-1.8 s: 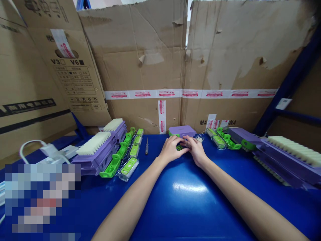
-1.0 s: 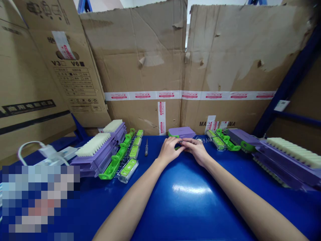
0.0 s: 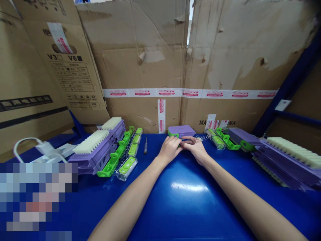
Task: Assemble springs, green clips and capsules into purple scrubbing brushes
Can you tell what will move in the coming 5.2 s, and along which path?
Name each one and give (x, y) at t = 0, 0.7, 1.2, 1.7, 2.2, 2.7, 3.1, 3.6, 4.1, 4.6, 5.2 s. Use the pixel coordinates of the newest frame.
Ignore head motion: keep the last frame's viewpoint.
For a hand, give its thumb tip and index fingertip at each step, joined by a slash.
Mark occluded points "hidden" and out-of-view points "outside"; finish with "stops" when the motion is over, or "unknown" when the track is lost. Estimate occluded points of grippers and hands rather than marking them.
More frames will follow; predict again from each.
right hand: (181, 144)/(183, 138) (182, 143)/(183, 142) (180, 145)/(181, 144) (181, 143)/(183, 138) (183, 142)/(185, 134) (183, 139)/(186, 135) (182, 140)/(183, 138) (183, 140)/(184, 138) (183, 139)/(184, 138) (183, 140)/(185, 136) (184, 139)/(187, 133)

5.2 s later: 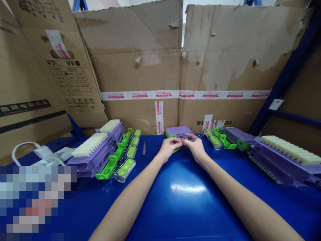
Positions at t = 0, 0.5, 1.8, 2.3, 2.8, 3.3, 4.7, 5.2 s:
metal coil spring: (193, 138) (191, 138) (186, 142) (183, 144) (183, 144) (182, 143) (187, 141) (187, 144)
green plastic clip: (176, 149) (176, 150) (175, 144) (177, 144) (177, 145) (177, 145) (179, 141) (179, 146)
left hand: (185, 144)/(181, 142) (181, 144)/(178, 141) (179, 151)/(181, 141) (179, 149)/(179, 141) stops
right hand: (182, 140)/(185, 134) (183, 140)/(186, 134) (179, 147)/(178, 136) (179, 148)/(179, 137) (178, 148)/(179, 136) (178, 148)/(179, 136) (180, 143)/(180, 136) (178, 146)/(178, 142)

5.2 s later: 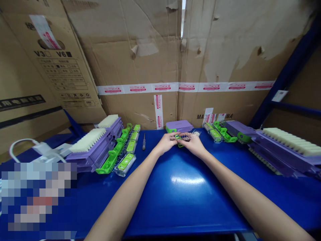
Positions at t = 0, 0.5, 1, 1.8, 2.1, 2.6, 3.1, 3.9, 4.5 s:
metal coil spring: (187, 138) (186, 138) (185, 152) (179, 139) (183, 135) (181, 127) (184, 126) (182, 133) (191, 125)
green plastic clip: (179, 141) (178, 144) (178, 146) (178, 142) (178, 140) (182, 138) (180, 137) (188, 127) (207, 125)
left hand: (179, 143)/(181, 133) (180, 146)/(186, 138) (180, 148)/(185, 143) (181, 140)/(181, 135) (178, 140)/(180, 132) (176, 138)/(176, 136) (176, 137)/(177, 137) (175, 137)/(176, 136) (174, 137)/(172, 126)
right hand: (178, 140)/(178, 136) (179, 144)/(178, 142) (179, 144)/(180, 143) (177, 141)/(176, 137) (178, 139)/(177, 138) (177, 141)/(177, 132) (176, 140)/(178, 132) (185, 130)/(189, 123) (203, 123)/(207, 121)

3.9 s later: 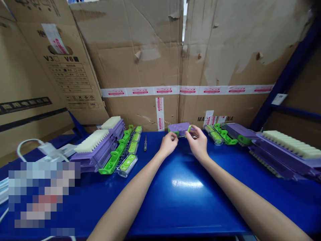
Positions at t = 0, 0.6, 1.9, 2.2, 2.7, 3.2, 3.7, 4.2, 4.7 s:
purple scrubbing brush: (180, 128) (179, 130) (170, 128) (175, 129) (177, 131) (181, 133) (172, 131) (174, 129) (176, 129)
metal coil spring: (183, 135) (192, 127) (191, 126) (192, 125) (194, 129) (194, 128) hidden hidden hidden
green plastic clip: (189, 129) (207, 127) (206, 127) (206, 125) (204, 121) (197, 123) (179, 128) (175, 133) (178, 133)
left hand: (176, 139)/(177, 138) (175, 139)/(174, 128) (170, 136)/(163, 125) (173, 139)/(168, 125) (172, 140)/(170, 126) (176, 142)/(174, 127) (176, 137)/(166, 128) (174, 138)/(171, 125) (175, 137)/(173, 127)
right hand: (186, 132)/(190, 125) (203, 125)/(208, 123) (201, 127)/(206, 124) (202, 126)/(207, 122) (205, 124)/(210, 118) (198, 125)/(203, 119) (180, 134)/(182, 123) (178, 135)/(173, 127) (182, 137)/(178, 130)

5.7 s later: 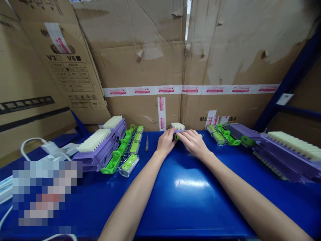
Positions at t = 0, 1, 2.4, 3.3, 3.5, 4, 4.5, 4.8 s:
right hand: (182, 140)/(175, 135) (180, 140)/(180, 131) (189, 134)/(193, 132) (208, 126)/(200, 130) (193, 131)/(197, 132) (208, 124)/(202, 128) unknown

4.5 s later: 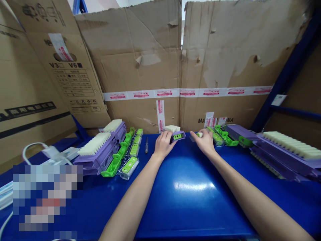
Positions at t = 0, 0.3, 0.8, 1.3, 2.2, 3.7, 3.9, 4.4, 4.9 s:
clear capsule with green label: (199, 136) (198, 137) (192, 133) (179, 140) (176, 139) (178, 138) (179, 138) (189, 132) (186, 134)

